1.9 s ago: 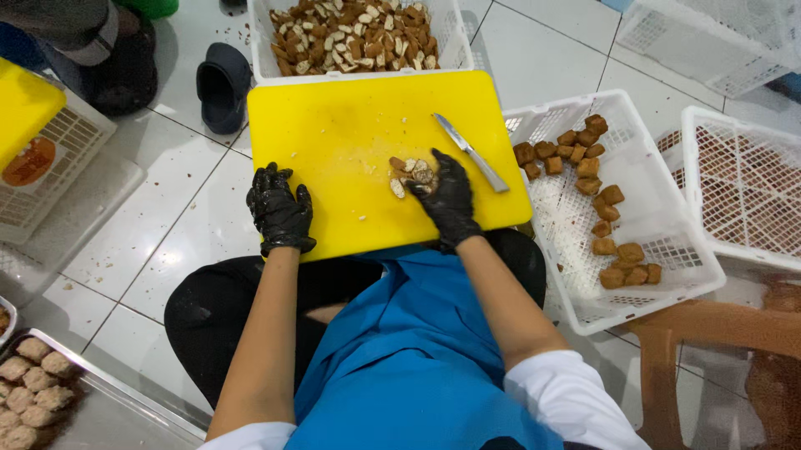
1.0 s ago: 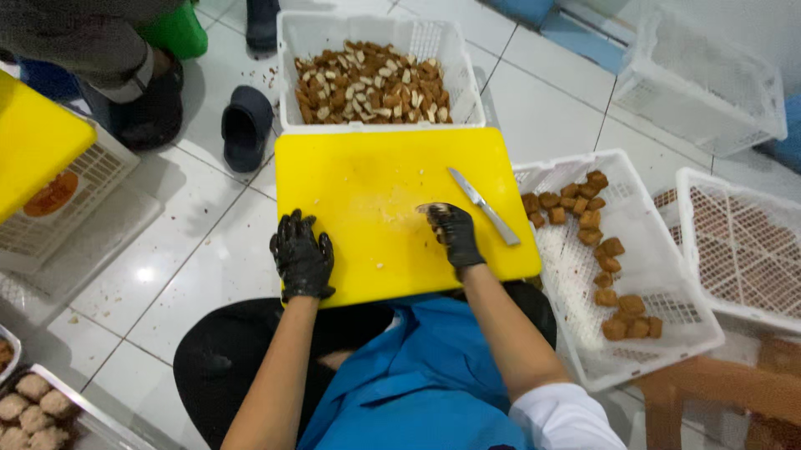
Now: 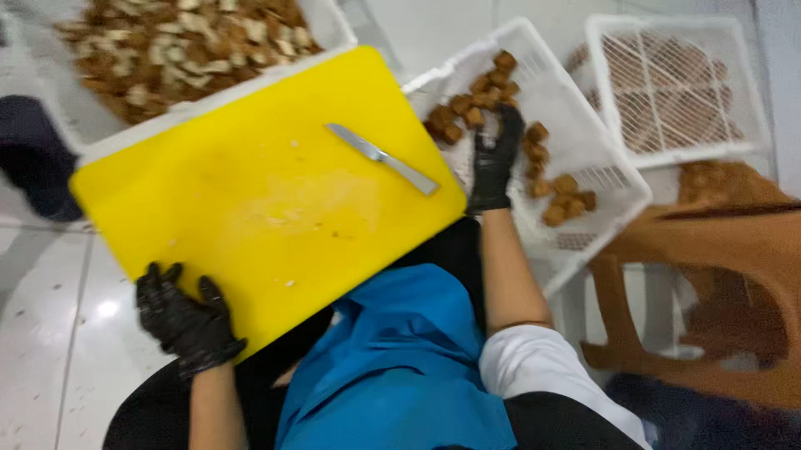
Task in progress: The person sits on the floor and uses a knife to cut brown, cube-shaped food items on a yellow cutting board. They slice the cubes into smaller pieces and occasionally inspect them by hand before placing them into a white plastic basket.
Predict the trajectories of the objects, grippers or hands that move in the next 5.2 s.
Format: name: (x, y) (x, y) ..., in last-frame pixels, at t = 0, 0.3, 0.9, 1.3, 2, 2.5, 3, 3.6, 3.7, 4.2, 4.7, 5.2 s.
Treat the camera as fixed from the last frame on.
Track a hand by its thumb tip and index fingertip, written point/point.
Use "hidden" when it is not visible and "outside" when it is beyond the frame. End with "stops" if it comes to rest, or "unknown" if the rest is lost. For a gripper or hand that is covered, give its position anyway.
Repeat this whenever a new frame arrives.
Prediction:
steel knife: (382, 157) (382, 157) (382, 157) (382, 157) (382, 157) (382, 157) (382, 157) (382, 157) (382, 157) (382, 157) (382, 157) (400, 171)
handful of fried tofu cubes: hidden hidden hidden hidden hidden (443, 142) (341, 184) stops
handful of fried tofu cubes: hidden hidden hidden hidden hidden hidden hidden hidden hidden (476, 140) (443, 110) (336, 136)
right hand: (481, 127)/(499, 108) (564, 189)/(592, 191) (547, 168)/(560, 184) (514, 189)/(528, 192) (447, 171)/(425, 131) (444, 161)/(444, 129) (356, 202)/(341, 173) (483, 156)/(518, 123) (482, 153)/(527, 122) (459, 154)/(476, 132) (436, 131)/(436, 98) (350, 162)/(331, 106)

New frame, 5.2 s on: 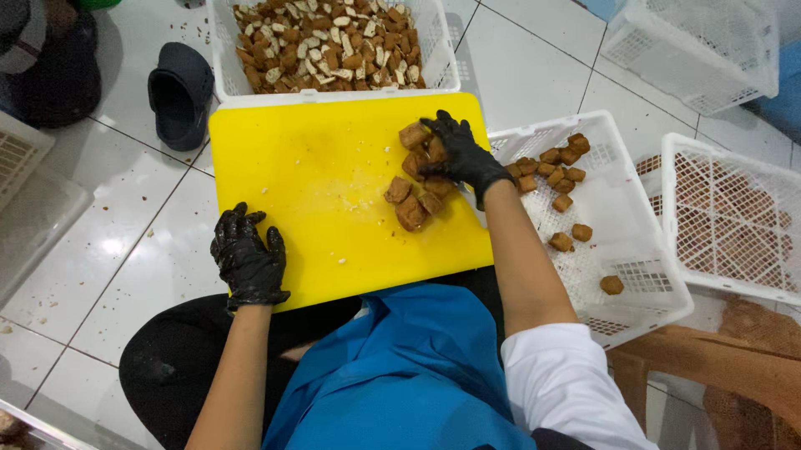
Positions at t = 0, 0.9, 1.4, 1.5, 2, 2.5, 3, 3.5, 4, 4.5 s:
steel knife: (455, 200) (484, 224) (374, 259) (366, 261) (358, 259) (363, 265) (366, 271) (381, 265) (371, 261) (358, 245)
brown fried tofu cube: (412, 214) (402, 214) (331, 245) (333, 240) (332, 243) (333, 243) (311, 240) (286, 237) stops
brown fried tofu cube: (431, 201) (431, 201) (431, 201) (431, 201) (431, 201) (431, 201) (431, 201) (356, 227) (344, 239) (345, 241)
left hand: (273, 233)/(260, 216) (404, 223)/(397, 202) (332, 242)/(327, 227) (333, 238)/(326, 226) (337, 238)/(331, 228) (336, 236)/(331, 228) (309, 209)/(296, 196) (360, 238)/(362, 217) (353, 241)/(348, 231) (354, 240)/(350, 234)
right hand: (424, 171)/(426, 119) (494, 268)/(496, 256) (395, 302)/(392, 266) (389, 304)/(382, 269) (382, 311)/(369, 266) (383, 313)/(371, 272) (386, 323)/(383, 281) (395, 293)/(400, 288) (385, 293)/(394, 293) (372, 275)/(377, 269)

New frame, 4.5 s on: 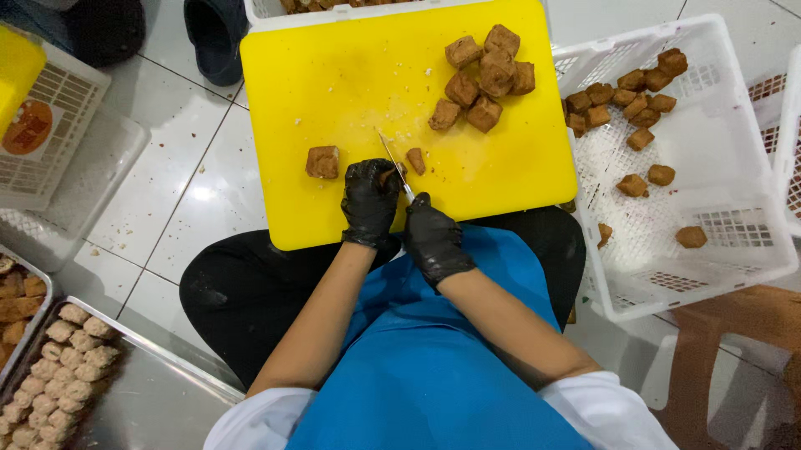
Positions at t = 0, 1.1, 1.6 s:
steel knife: (405, 186) (431, 201) (432, 200)
brown fried tofu cube: (388, 177) hidden (355, 176)
brown fried tofu cube: (444, 115) (403, 162) (402, 161)
left hand: (396, 177)/(392, 169) (400, 171)/(400, 143) (401, 179)/(409, 172)
right hand: (416, 216)/(422, 210) (438, 231)/(446, 233) (438, 230)/(447, 232)

